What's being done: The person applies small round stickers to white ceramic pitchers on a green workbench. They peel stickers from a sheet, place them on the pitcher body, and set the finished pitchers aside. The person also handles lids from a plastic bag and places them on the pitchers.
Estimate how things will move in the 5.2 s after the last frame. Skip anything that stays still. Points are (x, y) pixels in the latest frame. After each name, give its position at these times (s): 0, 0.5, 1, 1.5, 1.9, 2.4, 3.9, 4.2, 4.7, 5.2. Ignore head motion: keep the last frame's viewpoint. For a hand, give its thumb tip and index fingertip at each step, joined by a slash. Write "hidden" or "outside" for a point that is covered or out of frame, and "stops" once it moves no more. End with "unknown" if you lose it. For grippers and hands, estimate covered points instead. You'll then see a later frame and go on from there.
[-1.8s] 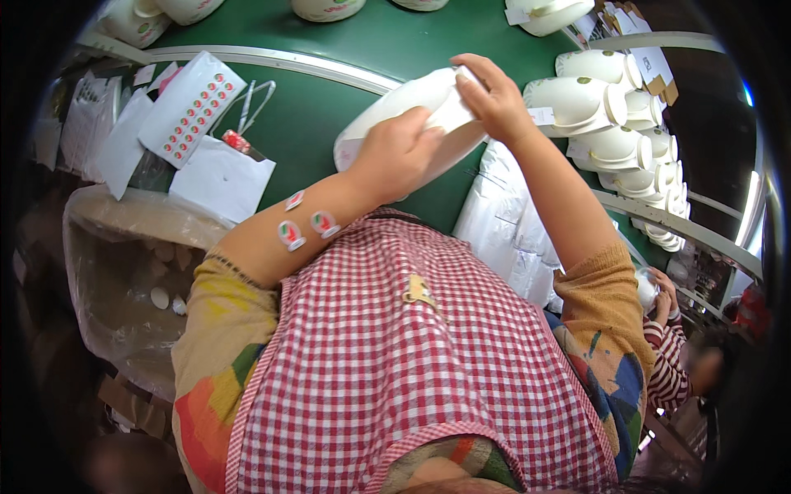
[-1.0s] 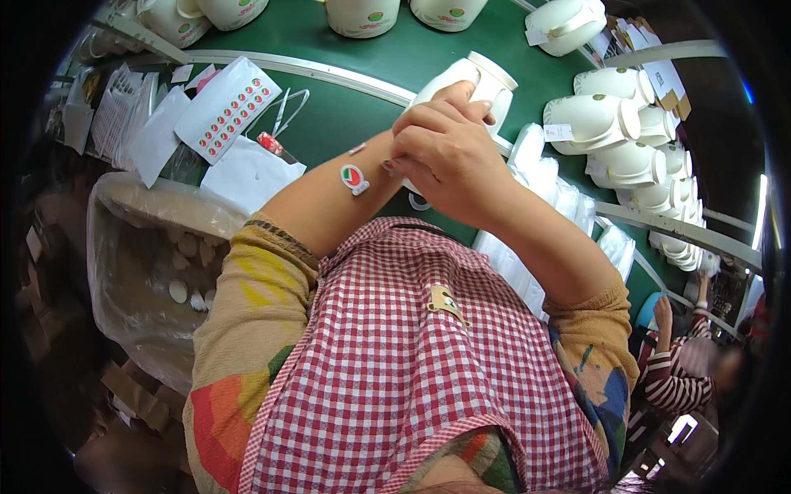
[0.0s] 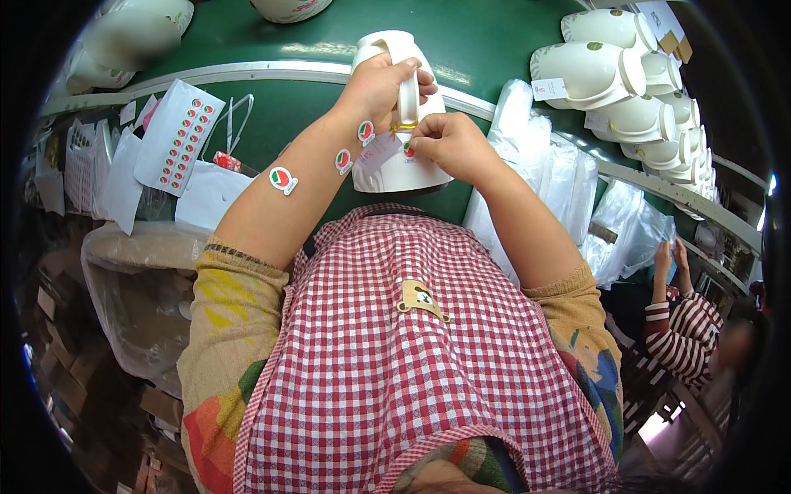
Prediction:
white pitcher: (398, 114) (402, 114) outside (542, 36) stops
white pitcher: outside outside outside outside outside (356, 4) (329, 31) stops
white screw lid: hidden hidden hidden hidden hidden hidden hidden hidden (251, 282) (152, 315)
left hand: (414, 60)/(421, 64) (418, 70)/(420, 73) (548, 55)/(544, 47) outside outside (342, 34)/(309, 8) (245, 263)/(253, 259) (238, 273)/(254, 266) (234, 274)/(246, 266) (133, 315)/(142, 273)
right hand: (414, 144)/(417, 146) (417, 178)/(447, 170) (583, 80)/(579, 83) outside outside outside (269, 259)/(249, 252) (263, 252)/(246, 248) (264, 280)/(249, 268) (170, 303)/(151, 283)

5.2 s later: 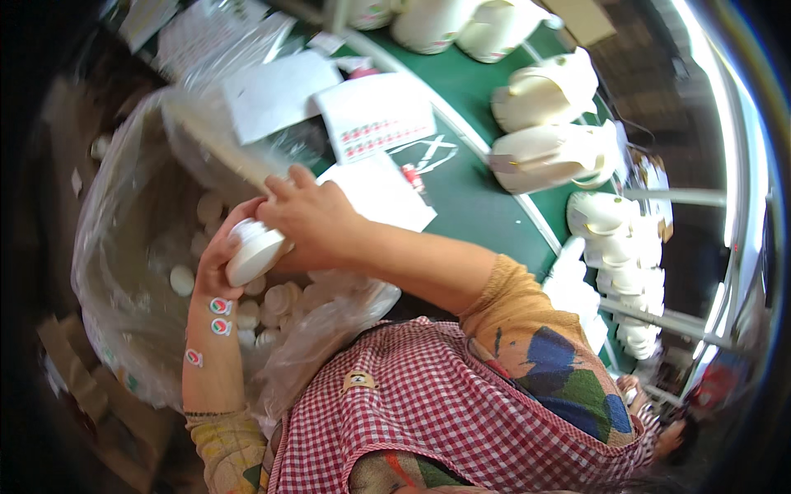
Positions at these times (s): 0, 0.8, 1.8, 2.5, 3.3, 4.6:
white screw lid: (255, 253) (584, 115) (572, 88) hidden hidden hidden
white screw lid: hidden hidden hidden hidden (282, 285) (257, 262)
white screw lid: hidden hidden hidden hidden (263, 282) (233, 283)
left hand: (237, 229)/(272, 195) (559, 72)/(564, 85) (565, 68)/(561, 67) (248, 170)/(246, 167) (262, 279)/(242, 269) (224, 277)/(213, 254)
right hand: (289, 258)/(278, 217) (609, 139)/(619, 127) (615, 163)/(625, 154) (502, 227)/(501, 212) (284, 290)/(272, 273) (251, 258)/(245, 244)

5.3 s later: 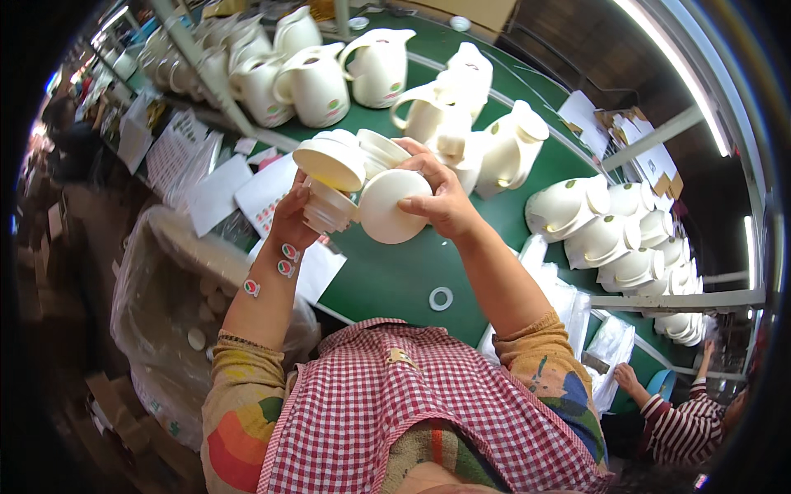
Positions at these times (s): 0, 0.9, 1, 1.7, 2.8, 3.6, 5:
white pitcher: (462, 170) (462, 170) (462, 170) (462, 170) (473, 254) (483, 262) (478, 255)
white screw lid: (452, 146) (452, 146) (452, 146) hidden (524, 242) (524, 252) (523, 236)
white screw lid: (394, 206) (482, 53) (480, 45) (469, 46) hidden hidden hidden
white screw lid: (328, 206) (360, 32) (348, 27) (315, 53) stops
white screw lid: (330, 161) (391, 30) (391, 30) (391, 30) hidden hidden hidden
left hand: (297, 186)/(322, 153) (358, 14)/(359, 25) (346, 9)/(350, 20) (261, 56)/(258, 41) (478, 262)/(476, 263) (479, 263)/(474, 267) (495, 260)/(490, 257)
right hand: (404, 206)/(398, 175) (483, 45)/(480, 42) (486, 37)/(483, 35) (330, 33)/(340, 27) (512, 265)/(516, 215) (516, 278)/(516, 230) (513, 237)/(518, 213)

